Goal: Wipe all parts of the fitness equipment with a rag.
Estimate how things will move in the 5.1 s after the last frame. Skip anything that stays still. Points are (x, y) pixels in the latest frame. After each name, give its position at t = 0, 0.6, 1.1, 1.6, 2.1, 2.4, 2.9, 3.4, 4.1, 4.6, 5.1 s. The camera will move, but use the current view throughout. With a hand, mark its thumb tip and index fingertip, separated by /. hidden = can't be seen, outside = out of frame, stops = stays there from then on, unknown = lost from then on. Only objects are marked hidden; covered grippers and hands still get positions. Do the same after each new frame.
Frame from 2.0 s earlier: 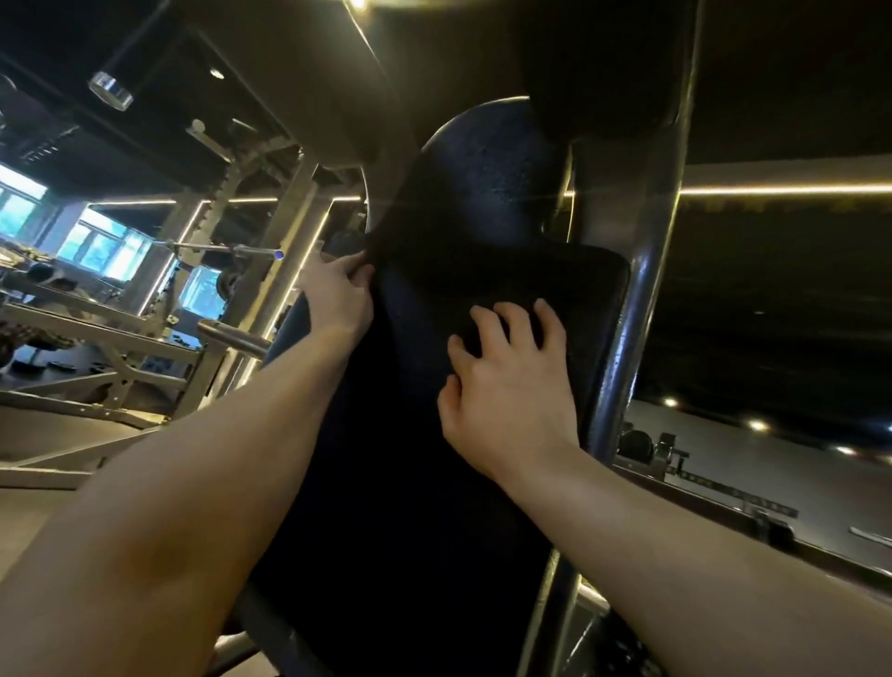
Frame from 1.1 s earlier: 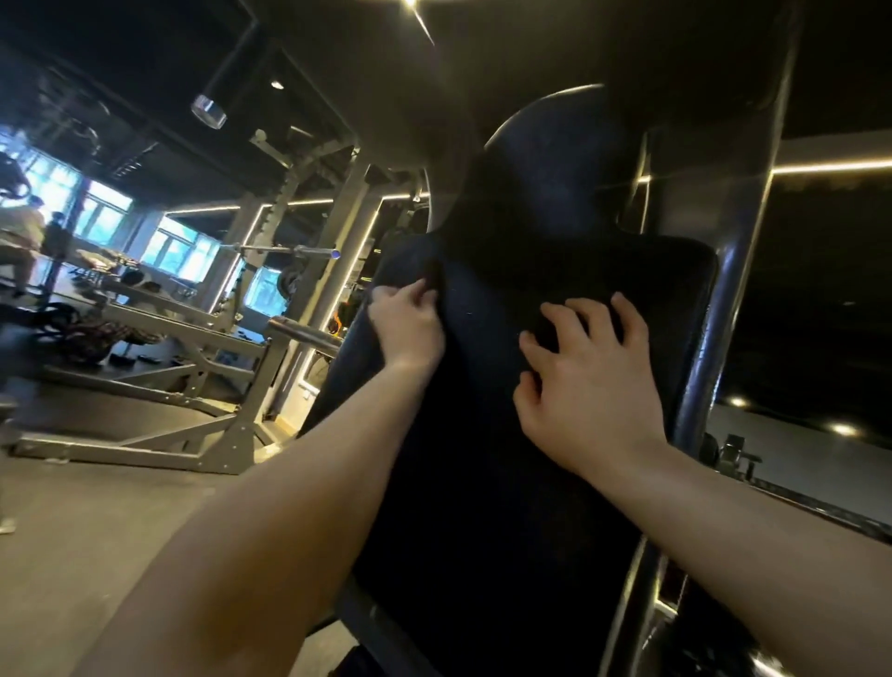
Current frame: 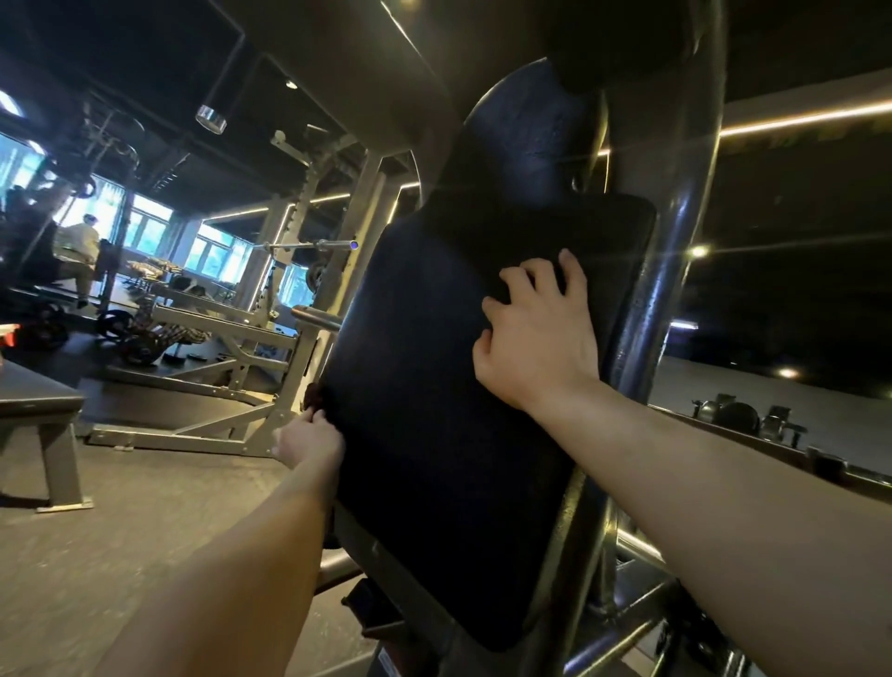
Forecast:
dark red rag: (316, 401) (331, 411) (394, 388) (486, 306) (416, 466) (507, 311) (540, 501) (397, 533) outside hidden hidden
left hand: (318, 416)/(316, 418) (331, 428)/(326, 425) (389, 414)/(382, 392) (483, 331)/(475, 312) (418, 514)/(421, 488) (507, 339)/(494, 317) (528, 557)/(540, 520) (401, 568)/(394, 539) outside unknown
right hand: (483, 330)/(497, 315) (481, 331)/(497, 316) (510, 412)/(511, 354) (524, 413)/(510, 373) (538, 434)/(530, 378) (574, 413)/(569, 352) (591, 486)/(575, 418) (558, 573)/(542, 498) outside unknown

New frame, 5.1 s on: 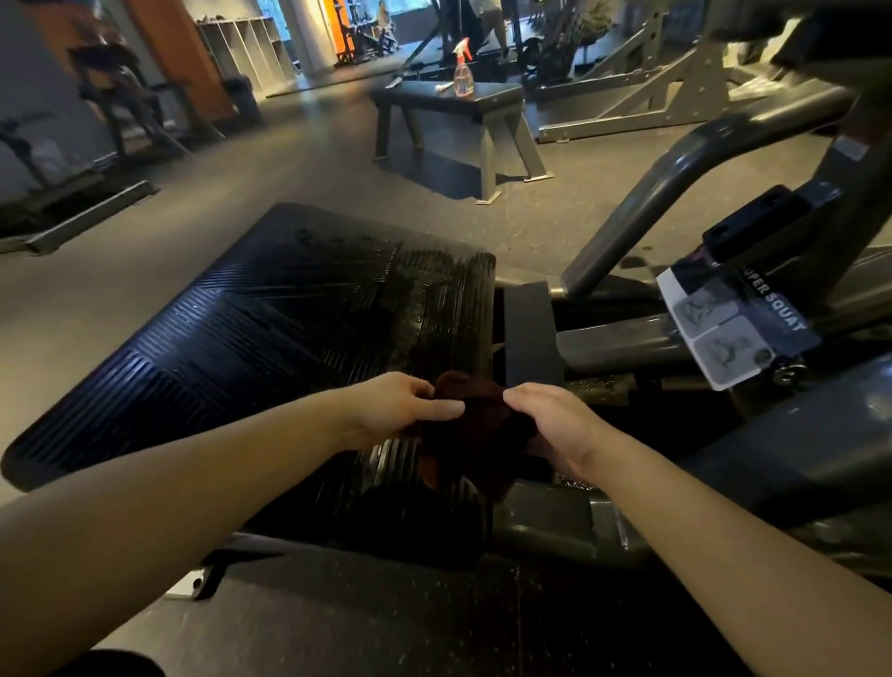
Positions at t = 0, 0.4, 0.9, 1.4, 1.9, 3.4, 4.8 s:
dark red rag: (477, 430) (464, 444) (478, 429) (503, 431) (450, 463) (272, 485) (129, 470)
left hand: (464, 410)/(456, 414) (440, 423)/(441, 416) (458, 435)/(458, 393) (473, 410)/(472, 390) (428, 420)/(414, 386) (170, 506)/(148, 468) (84, 492)/(4, 469)
right hand: (504, 392)/(490, 409) (480, 435)/(486, 407) (507, 416)/(483, 395) (517, 405)/(525, 385) (447, 442)/(438, 428) (282, 513)/(279, 489) (162, 471)/(137, 454)

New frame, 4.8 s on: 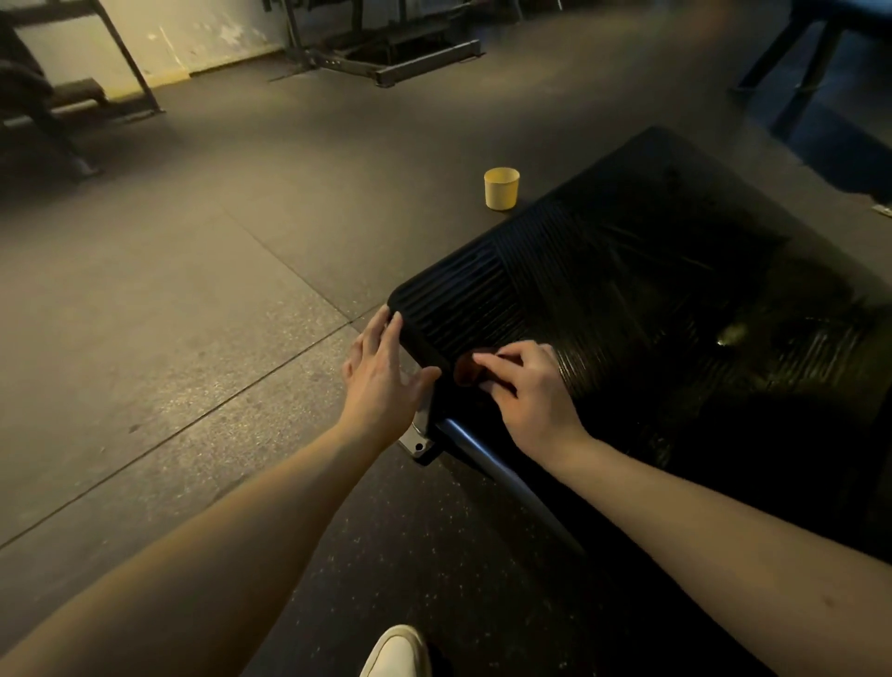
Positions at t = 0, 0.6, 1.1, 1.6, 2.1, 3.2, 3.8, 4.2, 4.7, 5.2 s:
dark red rag: (471, 367) (465, 264) (472, 256) (466, 291) (483, 365) (537, 450) (599, 510) (668, 456) (727, 483) (748, 522)
left hand: (433, 364)/(393, 309) (435, 361)/(392, 306) (436, 362)/(394, 305) (437, 362)/(395, 306) (449, 370)/(420, 318) (516, 407)/(507, 358) (573, 452)/(566, 395) (605, 484)/(601, 426) (654, 530)/(656, 466) (675, 546)/(677, 480)
right hand: (495, 385)/(482, 356) (458, 282)/(463, 250) (492, 267)/(472, 246) (482, 308)/(464, 292) (499, 401)/(479, 384) (566, 489)/(548, 475) (622, 553)/(596, 538) (678, 499)/(664, 481) (740, 525)/(727, 508) (757, 559)/(749, 539)

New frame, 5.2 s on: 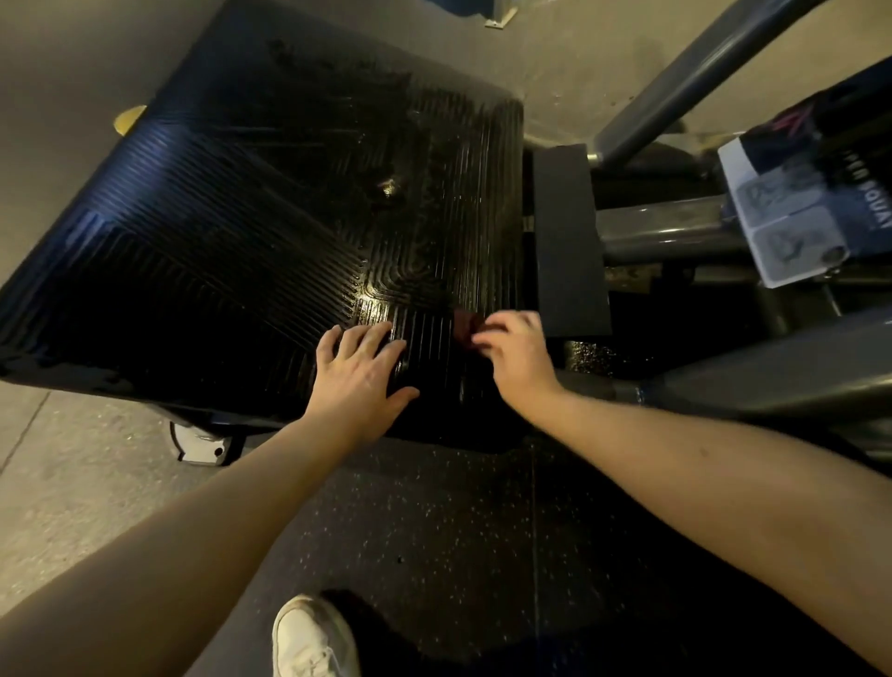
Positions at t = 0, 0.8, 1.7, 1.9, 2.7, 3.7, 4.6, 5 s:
dark red rag: (467, 328) (482, 286) (487, 317) (450, 305) (415, 252) (451, 285) (443, 225) (406, 204)
left hand: (418, 384)/(400, 333) (443, 383)/(428, 327) (459, 309)/(452, 314) (424, 285)/(427, 290) (366, 295)/(344, 241) (444, 307)/(409, 255) (406, 296)/(374, 246) (353, 286)/(305, 235)
right hand: (483, 349)/(473, 340) (509, 306)/(501, 295) (490, 269)/(483, 281) (473, 297)/(470, 264) (413, 295)/(406, 257) (483, 314)/(460, 306) (463, 242)/(447, 231) (426, 215)/(409, 202)

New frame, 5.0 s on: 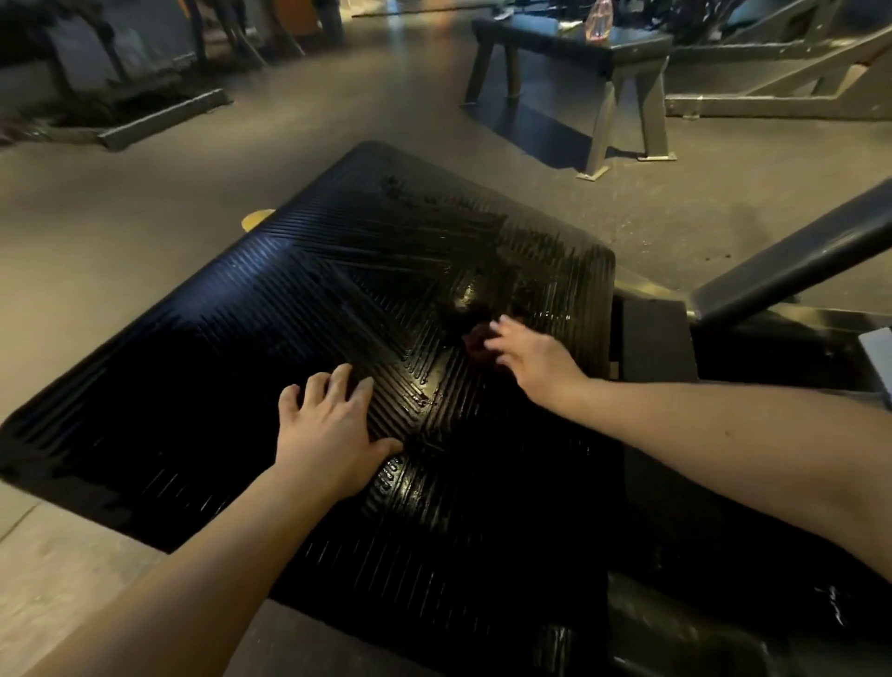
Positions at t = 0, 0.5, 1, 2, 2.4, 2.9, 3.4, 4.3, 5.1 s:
dark red rag: (481, 342) (429, 378) (389, 363) (327, 325) (327, 275) (293, 261) (234, 249) (207, 255) (216, 280)
left hand: (406, 432)/(368, 363) (387, 426)/(337, 352) (358, 403)/(295, 338) (283, 373)/(222, 318) (278, 376)/(197, 315) (240, 371)/(147, 322) (235, 373)/(146, 320) (230, 372)/(144, 321) (232, 371)/(137, 324)
right hand: (501, 357)/(485, 340) (454, 395)/(439, 390) (417, 383)/(405, 382) (337, 370)/(320, 365) (342, 291)/(332, 284) (313, 279)/(300, 275) (255, 262)/(240, 262) (243, 267)/(225, 266) (223, 314)/(214, 314)

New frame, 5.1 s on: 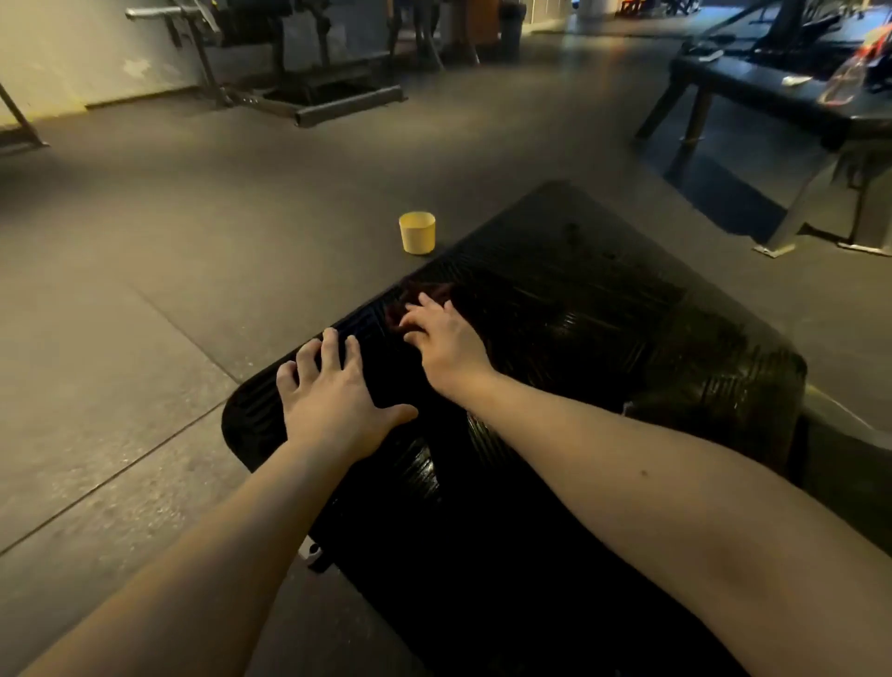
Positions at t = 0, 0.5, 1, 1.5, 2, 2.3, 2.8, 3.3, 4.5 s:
dark red rag: (415, 303) (518, 412) outside outside outside outside outside outside outside
left hand: (417, 399)/(348, 329) (395, 420)/(360, 351) outside outside outside outside outside outside outside
right hand: (413, 336)/(403, 332) (516, 450)/(507, 442) outside unknown

